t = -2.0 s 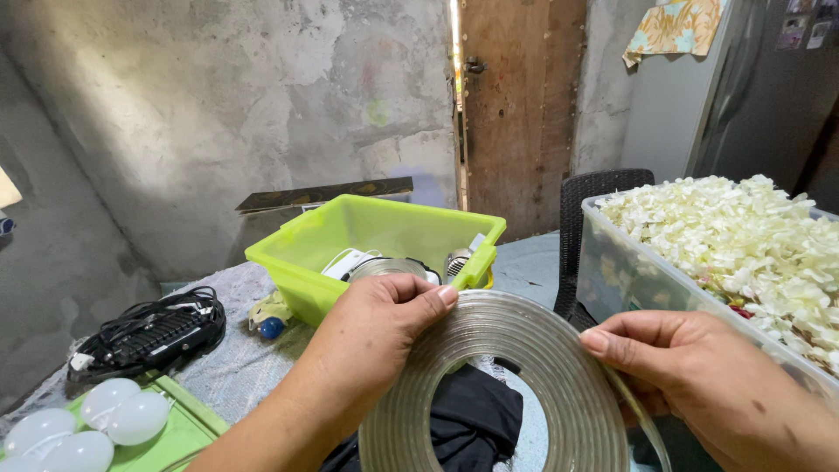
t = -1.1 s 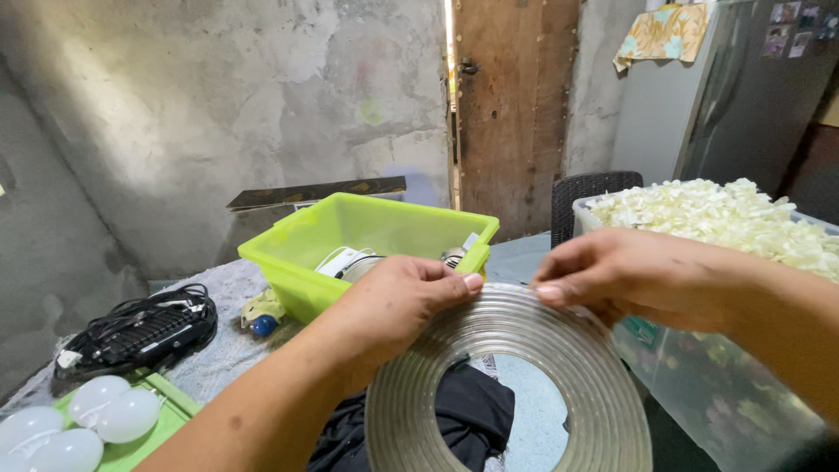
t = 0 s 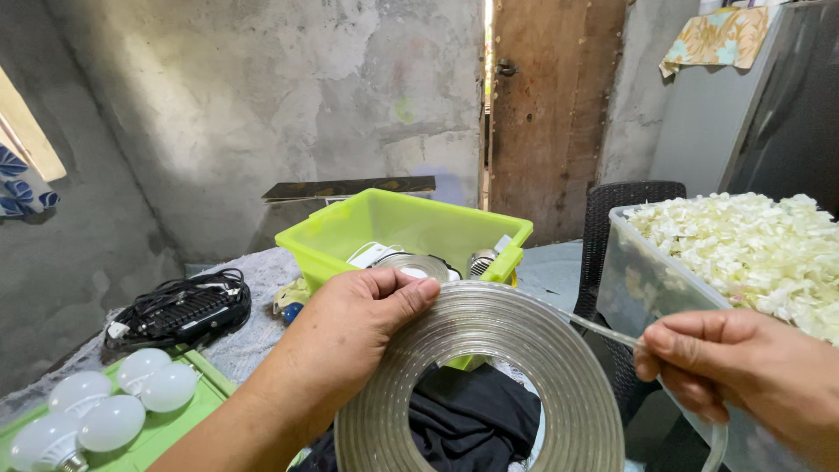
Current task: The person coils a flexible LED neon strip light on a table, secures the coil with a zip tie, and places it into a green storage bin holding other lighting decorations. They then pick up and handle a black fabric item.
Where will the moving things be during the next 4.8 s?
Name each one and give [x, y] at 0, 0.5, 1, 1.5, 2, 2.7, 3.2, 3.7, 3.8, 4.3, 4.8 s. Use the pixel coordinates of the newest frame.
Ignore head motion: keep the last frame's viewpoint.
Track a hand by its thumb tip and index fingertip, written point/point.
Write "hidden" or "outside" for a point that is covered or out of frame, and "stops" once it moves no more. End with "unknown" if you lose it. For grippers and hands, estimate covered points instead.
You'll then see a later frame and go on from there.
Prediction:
coiled clear LED strip light with black power cord: [477, 414] [478, 423] [475, 427] [516, 396] [578, 411] [522, 404] [512, 400] [483, 412] [478, 411] [568, 391] [483, 386]
left hand: [430, 285]/[446, 309] [428, 295]/[448, 312] [425, 297]/[445, 320] [430, 277]/[456, 300] [514, 277]/[532, 316] [509, 269]/[507, 301] [488, 272]/[490, 300] [444, 301]/[452, 323] [435, 298]/[440, 323] [516, 250]/[532, 296] [470, 262]/[474, 289]
right hand: [657, 330]/[656, 365] [681, 307]/[666, 341] [635, 393]/[624, 411] [622, 344]/[611, 367] [596, 295]/[605, 321] [650, 318]/[657, 328] [631, 333]/[634, 350] [614, 433]/[625, 437] [604, 432]/[612, 435] [592, 273]/[590, 277] [612, 288]/[612, 300]

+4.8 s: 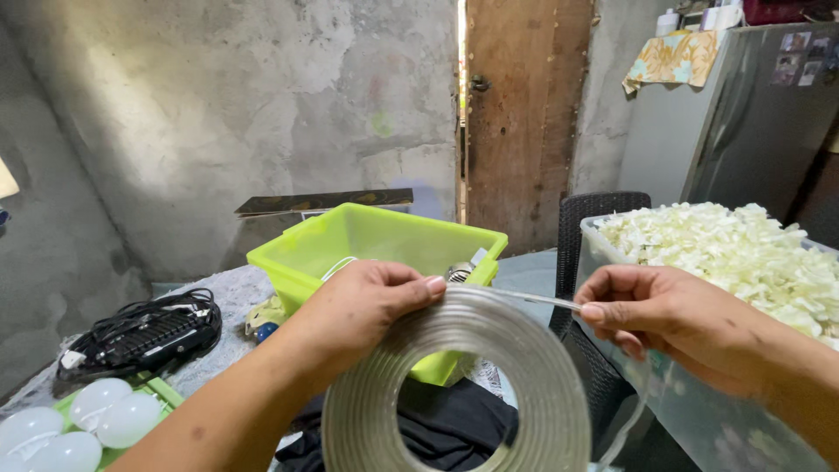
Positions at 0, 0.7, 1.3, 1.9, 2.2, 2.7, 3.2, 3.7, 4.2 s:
coiled clear LED strip light with black power cord: [458, 409] [444, 427] [434, 442] [457, 403] [505, 423] [497, 438] [475, 451] [477, 457] [500, 407]
left hand: [441, 283]/[447, 309] [425, 328]/[438, 348] [405, 341]/[413, 369] [382, 317]/[404, 341] [496, 304]/[500, 343] [482, 350]/[487, 371] [451, 366]/[460, 388] [448, 375]/[459, 389] [443, 313]/[464, 334]
right hand: [581, 305]/[582, 315] [560, 392]/[567, 410] [538, 394]/[542, 418] [536, 345]/[530, 380] [510, 321]/[520, 340] [493, 353]/[509, 377] [546, 373]/[561, 396] [560, 409]/[548, 431] [557, 344]/[549, 368]

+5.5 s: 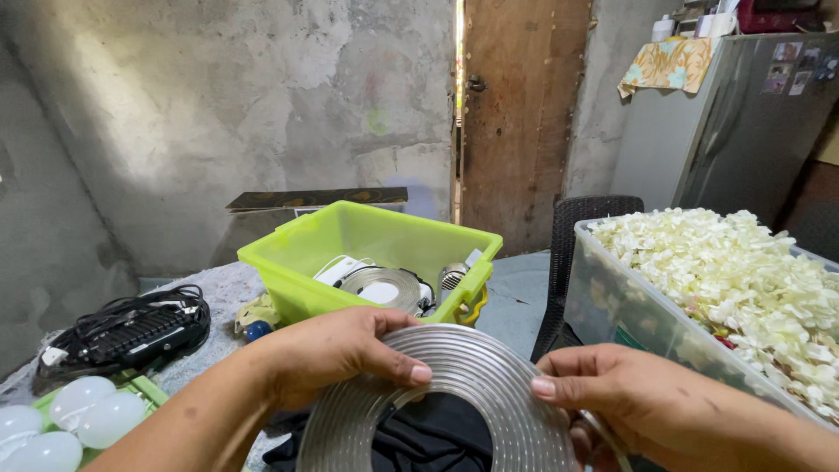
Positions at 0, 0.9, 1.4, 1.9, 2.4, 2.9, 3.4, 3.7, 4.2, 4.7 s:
coiled clear LED strip light with black power cord: [437, 426] [412, 427] [493, 420] [499, 433] [513, 429] [550, 417] [576, 406] [572, 396] [521, 372] [464, 208]
left hand: [423, 375]/[442, 349] [392, 375]/[404, 358] [467, 357]/[477, 351] [483, 365]/[486, 354] [506, 346]/[507, 351] [542, 343]/[540, 353] [565, 330]/[561, 341] [552, 325]/[550, 332] [459, 378]/[457, 373] [422, 216]/[426, 220]
right hand: [534, 385]/[532, 410] [514, 393]/[512, 414] [522, 313]/[522, 340] [522, 328]/[515, 355] [578, 343]/[587, 366] [625, 354]/[616, 387] [667, 386]/[642, 401] [663, 371]/[630, 385] [604, 365]/[580, 366] [495, 175]/[496, 184]

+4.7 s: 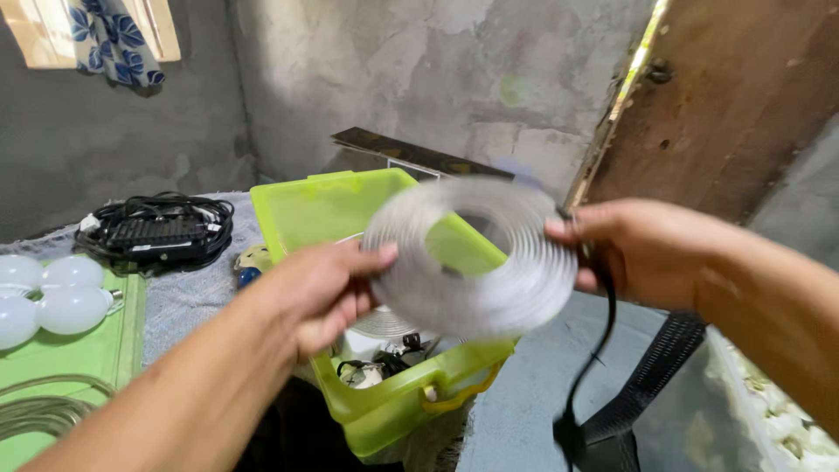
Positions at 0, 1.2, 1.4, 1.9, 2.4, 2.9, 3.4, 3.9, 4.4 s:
coiled clear LED strip light with black power cord: [469, 256] [389, 291] [390, 294] [386, 288] [389, 287] [392, 289] [383, 293] [389, 298] [382, 288]
left hand: [390, 245]/[403, 250] [344, 297]/[341, 297] [351, 299]/[348, 300] [537, 328]/[534, 347] unknown
right hand: [551, 221]/[548, 237] [423, 278]/[426, 285] [424, 282]/[426, 289] [423, 273]/[426, 279] [422, 274]/[427, 280] [425, 281]/[428, 291] [415, 286]/[417, 295] [422, 292]/[421, 300] [419, 278]/[420, 285]

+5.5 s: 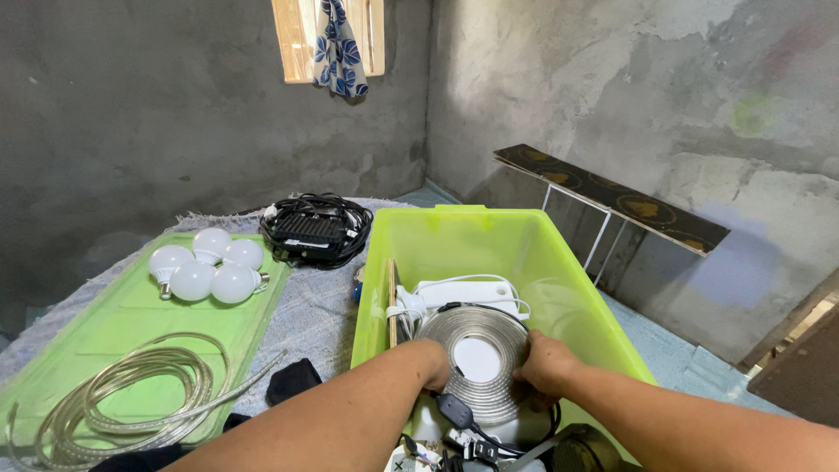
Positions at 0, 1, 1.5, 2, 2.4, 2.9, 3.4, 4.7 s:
left hand: [450, 397]/[439, 402] [429, 388]/[427, 378] [446, 354]/[447, 350] [430, 357]/[433, 352] [420, 364]/[416, 345] [423, 381]/[420, 348] [524, 416]/[493, 351] [518, 418]/[504, 351]
right hand: [515, 372]/[531, 348] [470, 432]/[463, 409] [467, 436]/[465, 416] [477, 388]/[471, 389] [452, 330]/[442, 311] [479, 315]/[479, 303] [503, 330]/[505, 322] [452, 326]/[454, 301]

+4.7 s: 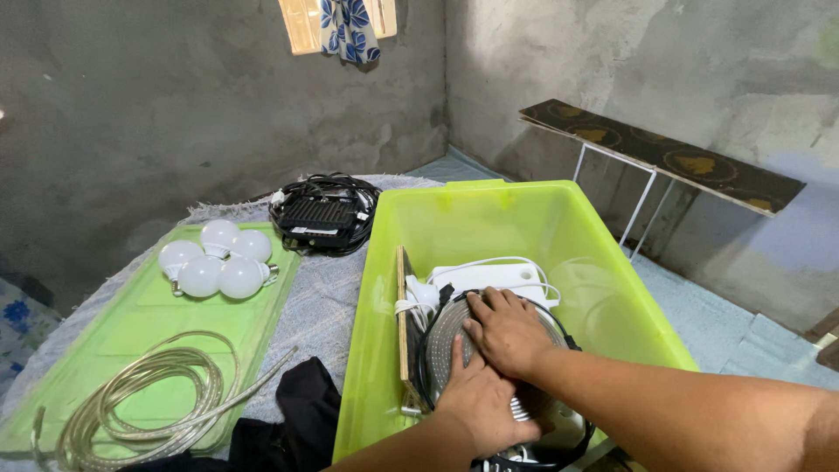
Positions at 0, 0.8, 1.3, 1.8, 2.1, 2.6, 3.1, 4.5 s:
left hand: [543, 435]/[526, 353] [545, 431]/[524, 353] [542, 432]/[522, 355] [547, 432]/[529, 345] [553, 431]/[528, 347] [544, 427]/[544, 355] [547, 426]/[545, 357] [564, 437]/[534, 343]
right hand: [466, 325]/[469, 294] [541, 308]/[535, 302] [542, 316]/[545, 308] [540, 296]/[545, 306] [567, 303]/[557, 300] [594, 410]/[596, 407] [602, 413]/[604, 407] [579, 391]/[582, 394]

